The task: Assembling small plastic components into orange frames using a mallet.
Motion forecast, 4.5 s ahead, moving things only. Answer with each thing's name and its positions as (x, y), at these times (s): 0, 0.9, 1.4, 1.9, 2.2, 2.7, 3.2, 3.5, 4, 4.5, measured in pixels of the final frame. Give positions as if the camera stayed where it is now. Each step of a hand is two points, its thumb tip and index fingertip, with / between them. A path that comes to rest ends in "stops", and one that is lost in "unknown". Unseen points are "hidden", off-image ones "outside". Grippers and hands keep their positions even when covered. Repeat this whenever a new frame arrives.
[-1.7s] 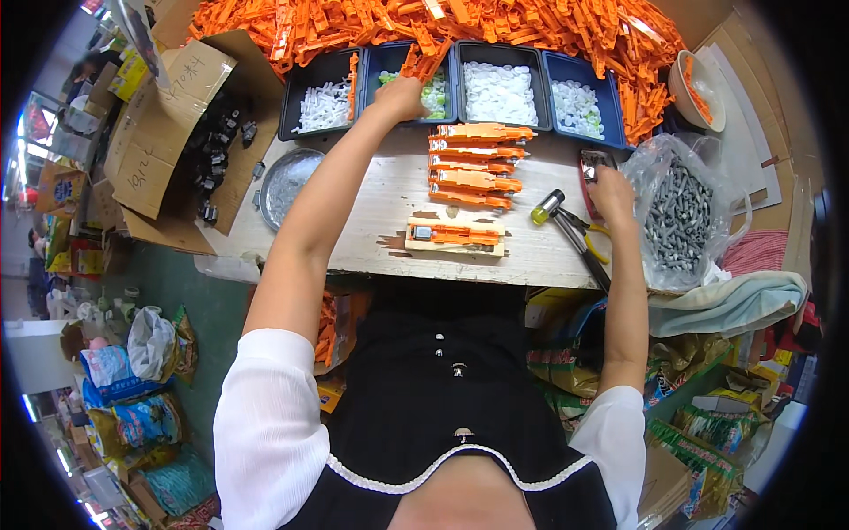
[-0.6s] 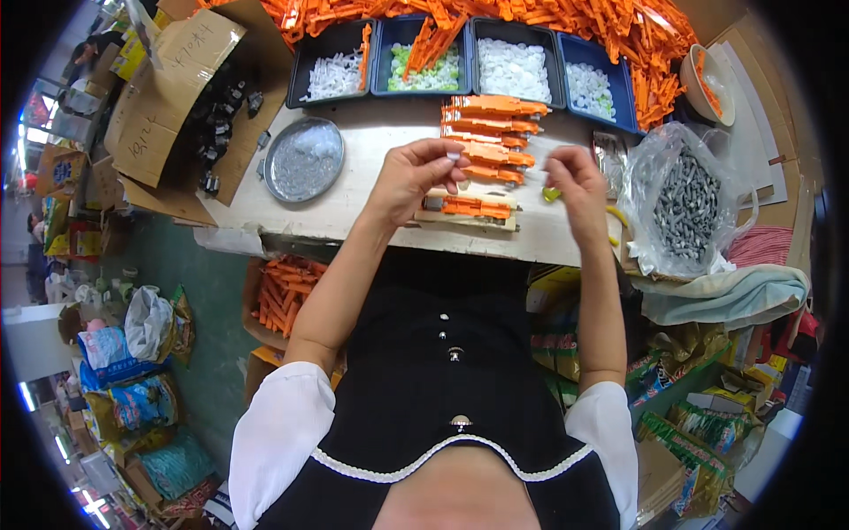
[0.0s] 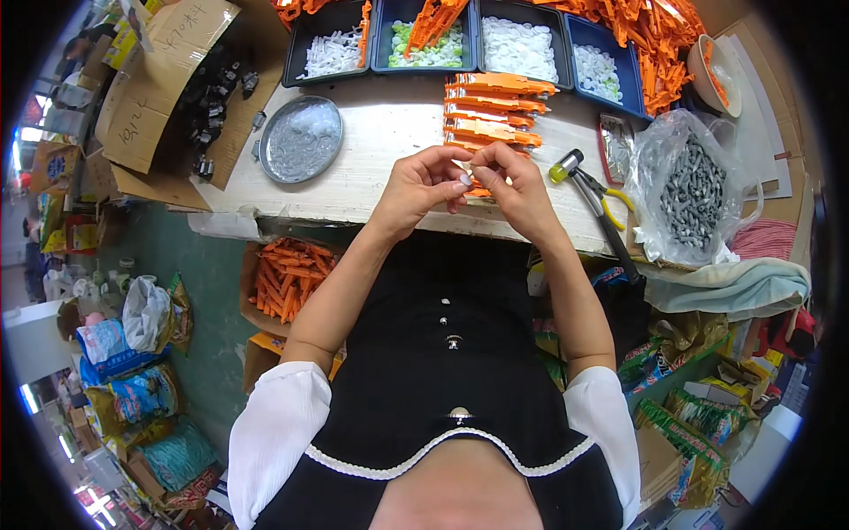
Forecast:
small white plastic wheel: hidden hidden hidden hidden hidden (525, 51) (484, 173) (476, 186) (469, 172) hidden
left hand: (466, 185)/(471, 159) (446, 172)/(447, 157) (446, 179)/(447, 165) (471, 97)/(472, 86) (499, 58)/(502, 56) (530, 52)/(528, 52) (473, 177)/(476, 171) (468, 189)/(471, 183) (459, 173)/(467, 167) (457, 191)/(458, 174)
right hand: (474, 173)/(476, 171) (467, 171)/(471, 169) (463, 180)/(462, 178) (543, 158)/(544, 149) (563, 168)/(562, 162) (566, 162)/(567, 157) (505, 172)/(496, 164) (497, 184)/(484, 177) (479, 178)/(479, 172) (471, 191)/(471, 184)

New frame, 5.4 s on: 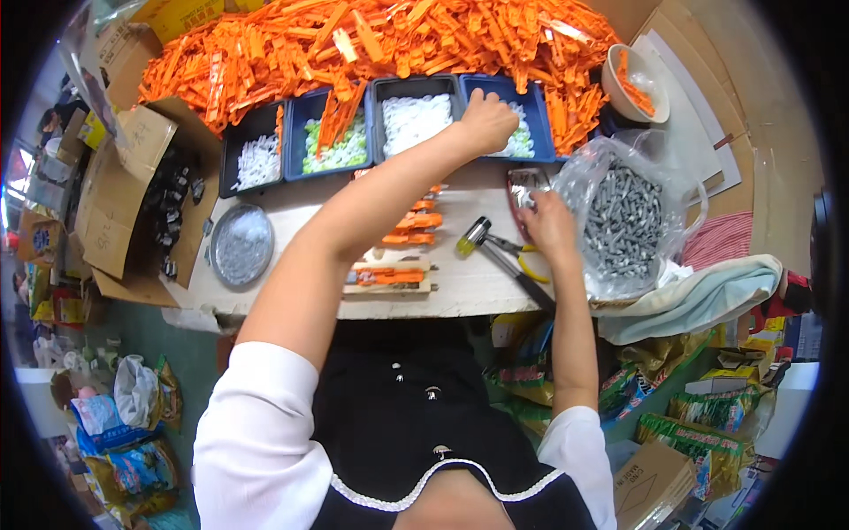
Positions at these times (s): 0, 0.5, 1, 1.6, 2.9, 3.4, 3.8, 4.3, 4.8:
small white plastic gear: hidden hidden (458, 194) (400, 268) (373, 276) (380, 272) hidden hidden hidden
left hand: (494, 135)/(495, 131) (502, 135)/(503, 130) (462, 203)/(468, 188) (390, 268)/(408, 261) (361, 273)/(386, 269) (370, 273)/(387, 264) (376, 276)/(373, 270) (381, 277)/(380, 273) (384, 273)/(384, 261)
right hand: (527, 211)/(533, 200) (532, 205)/(531, 204) (548, 210)/(540, 195) (453, 242)/(445, 242) (394, 279)/(382, 271) (392, 280)/(388, 273) (399, 274)/(400, 269) (394, 274)/(395, 269) (391, 274)/(391, 267)

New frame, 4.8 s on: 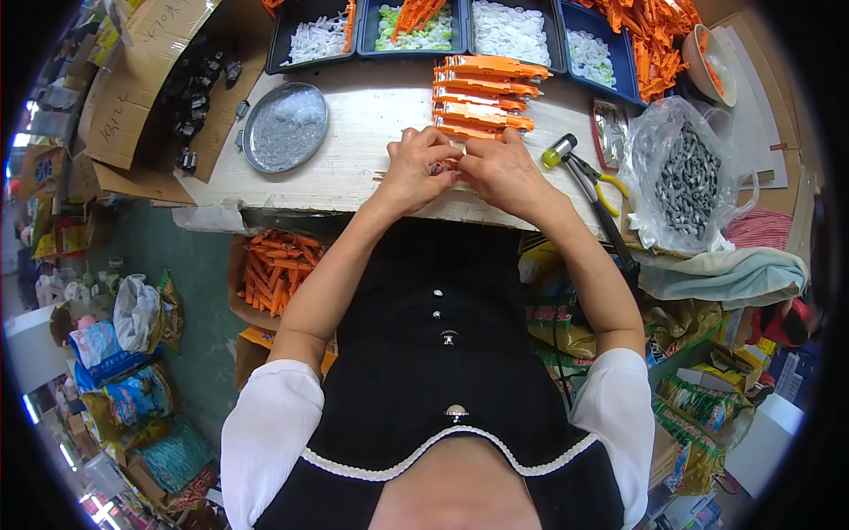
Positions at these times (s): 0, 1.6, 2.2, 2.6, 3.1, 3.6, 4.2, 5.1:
small white plastic pin: hidden hidden hidden (327, 32) (294, 37) (291, 71) (289, 115) (434, 155)
left hand: (454, 175)/(456, 161) (449, 176)/(459, 164) (345, 47)/(340, 32) (330, 37)/(327, 31) (296, 45)/(297, 36) (288, 129)/(286, 121) (295, 123)/(294, 115) (421, 160)/(428, 147)
right hand: (465, 177)/(466, 169) (668, 163)/(669, 156) (658, 181)/(669, 173) (661, 182)/(666, 175) (662, 181)/(668, 176) (670, 174)/(675, 168) (639, 162)/(640, 150) (468, 169)/(470, 153)

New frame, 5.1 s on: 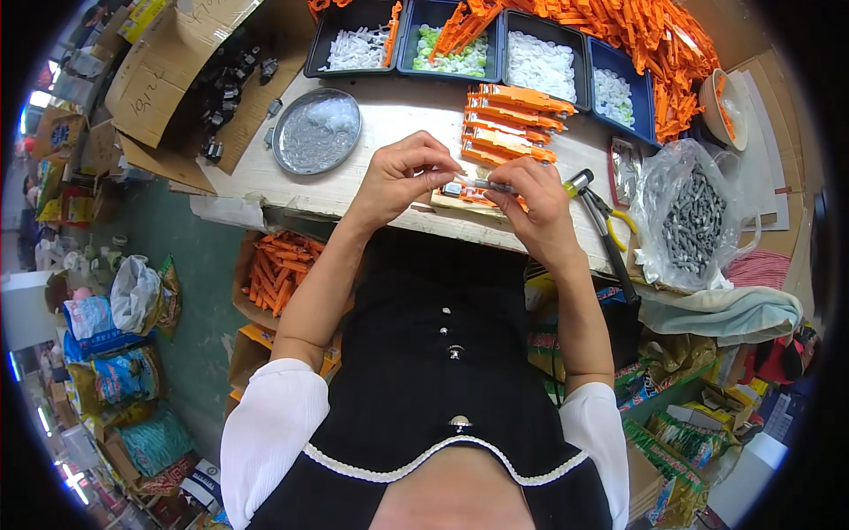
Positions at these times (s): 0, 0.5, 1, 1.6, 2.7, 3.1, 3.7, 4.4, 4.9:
small grey plastic rod: (496, 187) (489, 189) (502, 195) (502, 200) (533, 188) (519, 195) (507, 199) stops
small white plastic pin: (463, 178) (463, 175) (474, 188) (483, 187) (484, 193) stops
left hand: (450, 181)/(458, 169) (457, 177)/(461, 172) (463, 190)/(471, 179) (473, 190)/(478, 181) (472, 190)/(472, 174) (480, 203)/(481, 187) (484, 201)/(480, 191) stops
right hand: (493, 194)/(497, 179) (492, 195)/(494, 184) (500, 200)/(503, 190) (503, 207)/(504, 196) (531, 205)/(533, 188) (520, 206)/(523, 192) stops

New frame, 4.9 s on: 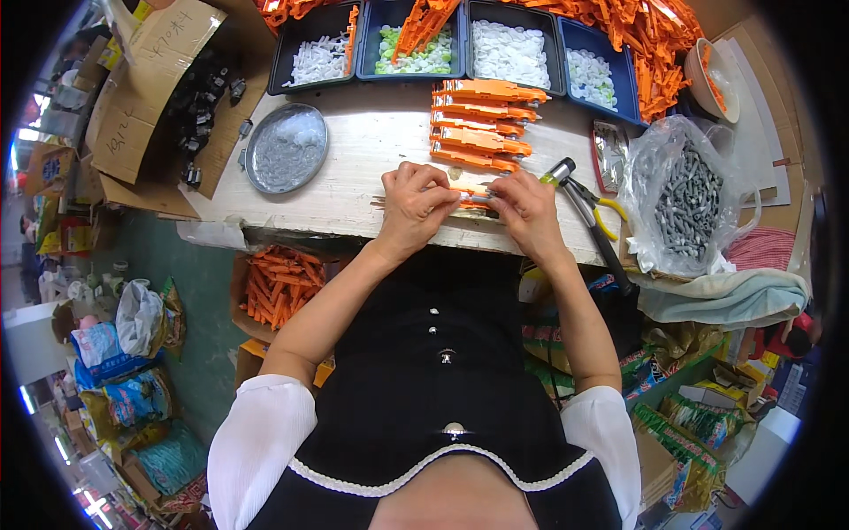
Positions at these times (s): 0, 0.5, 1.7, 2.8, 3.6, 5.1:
mallet with yellow tip and black handle: (588, 217) (588, 217) (588, 217) (588, 217) (588, 217) (532, 210)
orange plastic frame cover: hidden hidden hidden (576, 130) (443, 193) (451, 193)
left hand: (455, 204)/(456, 197) (455, 203)/(456, 199) (445, 209)/(447, 203) (457, 200)/(459, 189) (424, 204)/(422, 173) (418, 199)/(466, 198)
right hand: (497, 200)/(495, 189) (510, 212)/(492, 202) (645, 97)/(651, 96) (571, 161)/(575, 140) (465, 206)/(459, 182) (522, 216)/(524, 196)

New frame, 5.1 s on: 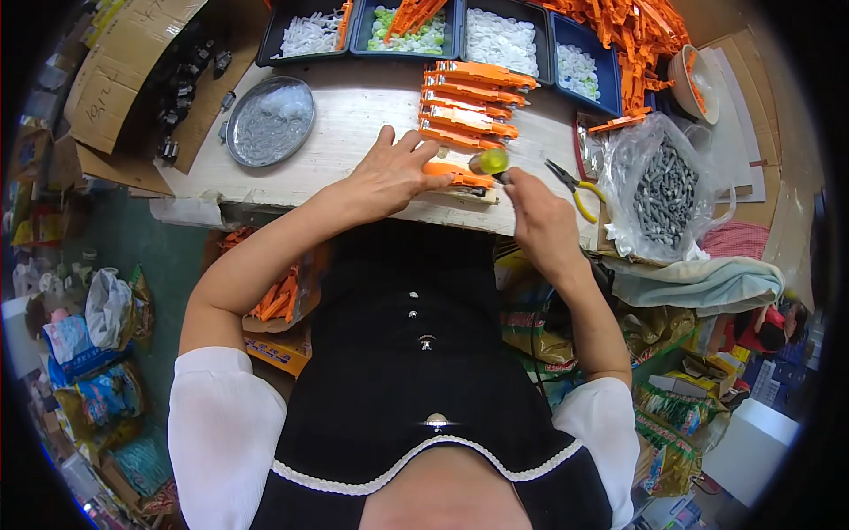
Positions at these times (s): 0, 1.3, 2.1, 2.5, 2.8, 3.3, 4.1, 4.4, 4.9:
mallet with yellow tip and black handle: (520, 189) (504, 196) (469, 170) (461, 145) (451, 158) (463, 198) (567, 202) (555, 194) (555, 194)
orange plastic frame base: (459, 185) (459, 185) (459, 185) (459, 185) (459, 185) (459, 185) (465, 120) (479, 113) hidden
orange plastic frame cover: (458, 176) (458, 176) (458, 176) (458, 176) (458, 176) (458, 176) (468, 114) (482, 107) hidden
left hand: (404, 176)/(452, 177) (412, 171)/(443, 143) (412, 173)/(429, 133) (450, 229)/(467, 201) (452, 232)/(467, 204) (398, 209)/(394, 184) (459, 132)/(470, 121) (465, 112)/(471, 108) (291, 133)/(290, 128)
right hand: (510, 194)/(512, 176) (486, 192)/(485, 173) (462, 156)/(469, 156) (455, 143)/(456, 134) (443, 155)/(447, 153) (458, 185)/(456, 170) (545, 193)/(549, 180) (553, 161)/(554, 148) (440, 21)/(419, 14)

